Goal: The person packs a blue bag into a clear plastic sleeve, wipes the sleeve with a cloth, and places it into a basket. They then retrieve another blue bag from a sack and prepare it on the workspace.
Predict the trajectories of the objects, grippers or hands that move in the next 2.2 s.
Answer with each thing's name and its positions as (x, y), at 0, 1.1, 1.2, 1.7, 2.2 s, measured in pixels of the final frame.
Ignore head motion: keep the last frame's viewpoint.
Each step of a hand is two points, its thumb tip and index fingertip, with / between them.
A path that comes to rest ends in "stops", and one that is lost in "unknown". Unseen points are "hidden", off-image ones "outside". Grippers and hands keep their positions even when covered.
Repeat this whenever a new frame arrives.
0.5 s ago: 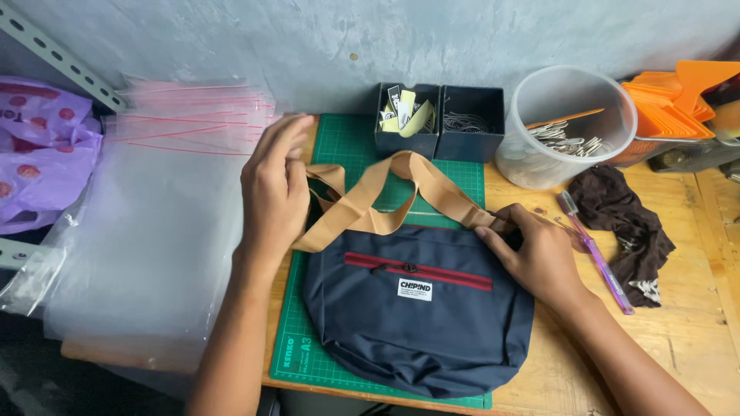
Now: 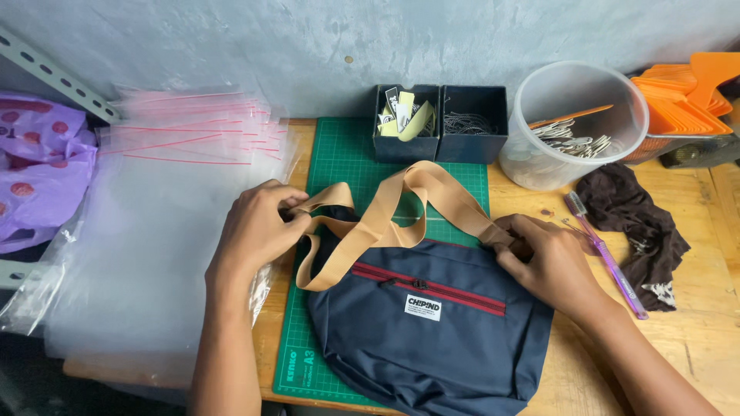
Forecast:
navy blue bag with tan strap: (424, 322) (408, 327) (408, 328) (399, 336) (415, 351)
left hand: (303, 216)/(308, 203) (286, 217)/(285, 202) (278, 204)/(280, 215) (242, 153)/(275, 186) (300, 217)/(288, 192)
right hand: (491, 250)/(506, 240) (566, 234)/(548, 220) (561, 232)/(549, 222) (490, 261)/(484, 246) (506, 237)/(509, 232)

